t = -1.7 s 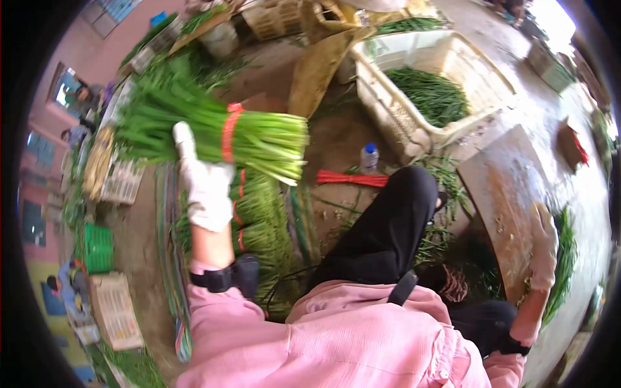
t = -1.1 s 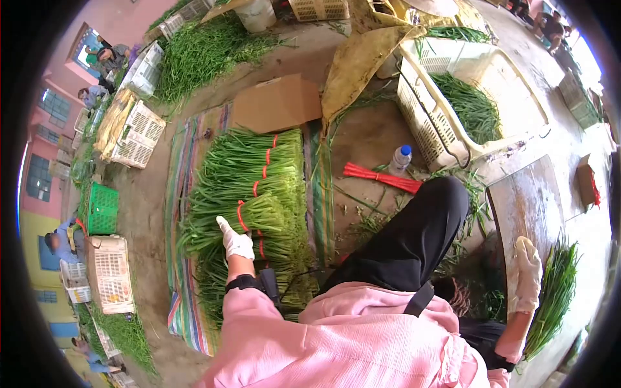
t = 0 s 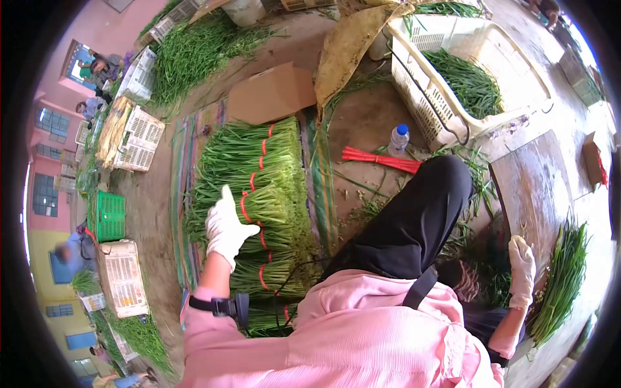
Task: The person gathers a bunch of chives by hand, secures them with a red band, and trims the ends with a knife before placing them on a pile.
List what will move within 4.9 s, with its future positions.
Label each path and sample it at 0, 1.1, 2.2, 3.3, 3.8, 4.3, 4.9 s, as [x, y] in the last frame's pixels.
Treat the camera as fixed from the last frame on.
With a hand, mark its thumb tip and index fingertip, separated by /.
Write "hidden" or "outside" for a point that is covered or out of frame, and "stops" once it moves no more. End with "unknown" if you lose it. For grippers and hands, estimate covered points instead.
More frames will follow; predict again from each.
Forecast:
chive bundle with red band: [243, 207] [260, 185] hidden hidden hidden hidden hidden
large pile of loose chives: [561, 281] [561, 281] [561, 281] [569, 302] [568, 308] [572, 301] [573, 315]
left hand: [254, 231]/[227, 192] [280, 222]/[265, 174] [353, 170]/[354, 126] [537, 323]/[542, 322] [535, 338]/[531, 335] [559, 308]/[546, 300] [560, 302]/[555, 305]
right hand: [513, 244]/[514, 239] [512, 248]/[511, 244] [568, 320]/[574, 320] [557, 312]/[567, 318] [555, 347]/[553, 352] [546, 323]/[549, 333] [557, 327]/[560, 326]

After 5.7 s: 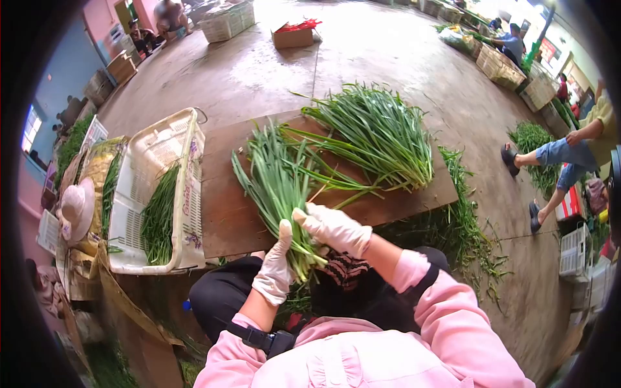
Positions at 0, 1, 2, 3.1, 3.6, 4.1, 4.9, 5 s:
thick bunch of loose chives: [279, 194] [302, 187] [236, 159] [203, 286] [212, 311] [198, 270] [189, 236] [186, 230]
left hand: [285, 225]/[310, 221] [302, 254]/[301, 245] [277, 175]/[262, 145] [134, 267]/[141, 274] [141, 295]/[144, 297] [124, 250]/[133, 256] [134, 221]/[137, 216] [128, 218]/[132, 211]
right hand: [301, 216]/[304, 221] [315, 138]/[289, 143] [214, 225]/[229, 110] [342, 240]/[360, 234] [294, 269]/[279, 268] [413, 202]/[400, 205] [412, 228]/[398, 235] [429, 213]/[417, 222]

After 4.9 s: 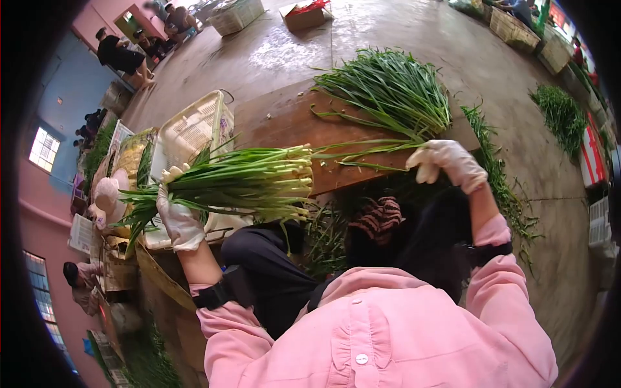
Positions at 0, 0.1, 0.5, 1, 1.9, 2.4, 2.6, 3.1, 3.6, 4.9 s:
thick bunch of loose chives: [223, 184] [221, 181] [228, 169] [222, 159] [208, 178] [211, 174] [215, 176] [268, 134] [296, 130] [296, 130]
stray chive leaves: [367, 157] [367, 157] [367, 157] [352, 162] [339, 156] [320, 191] hidden hidden hidden hidden
left hand: [171, 178]/[174, 173] [165, 177]/[169, 171] [168, 168]/[179, 157] [162, 160]/[171, 149] [153, 180]/[158, 169] [157, 175]/[162, 166] [162, 173]/[166, 165] [226, 93]/[237, 92] [262, 111]/[256, 104] [357, 247]/[344, 253]
right hand: [430, 153]/[419, 165] [445, 143]/[436, 155] [395, 141]/[420, 103] [389, 175]/[397, 171] [353, 169]/[371, 152] [338, 245]/[346, 244] [323, 197]/[341, 206] [352, 155]/[361, 170] [367, 162]/[380, 172] [391, 164]/[386, 153]

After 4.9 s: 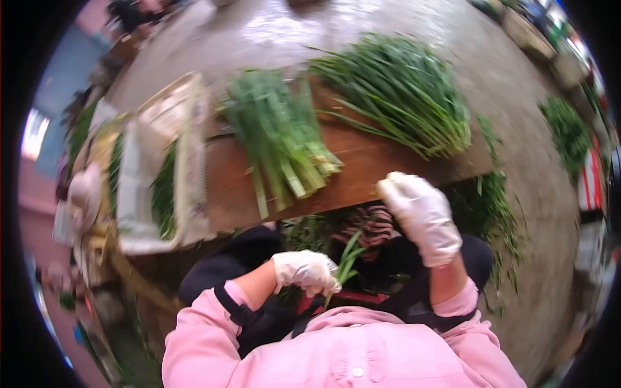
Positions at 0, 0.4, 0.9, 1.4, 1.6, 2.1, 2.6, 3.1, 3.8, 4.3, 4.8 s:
thick bunch of loose chives: [278, 136] [278, 136] [278, 136] [278, 136] [278, 136] [278, 136] [278, 136] [278, 136] [278, 136] [278, 136] [262, 120]
thin bunch of chive stalks: [343, 267] [234, 254] [238, 251] [205, 203] [213, 178] [219, 175] [216, 177] [213, 181] [226, 185] [234, 181] [178, 177]
left hand: [340, 290]/[326, 293] [280, 298]/[290, 297] [256, 257]/[272, 268] [221, 217]/[230, 227] [228, 191]/[231, 198] [231, 184]/[242, 186] [229, 184]/[243, 186] [234, 190]/[240, 196] [238, 184]/[254, 182] [254, 189]/[272, 183] [197, 175]/[207, 161]
right hand: [395, 198]/[390, 185] [348, 281]/[336, 231] [283, 307]/[278, 298] [378, 275]/[387, 264] [345, 238]/[355, 238] [271, 201]/[290, 209] [244, 210]/[269, 225] [232, 235]/[247, 235] [257, 208]/[277, 228] [231, 227]/[246, 253] [262, 193]/[278, 173]

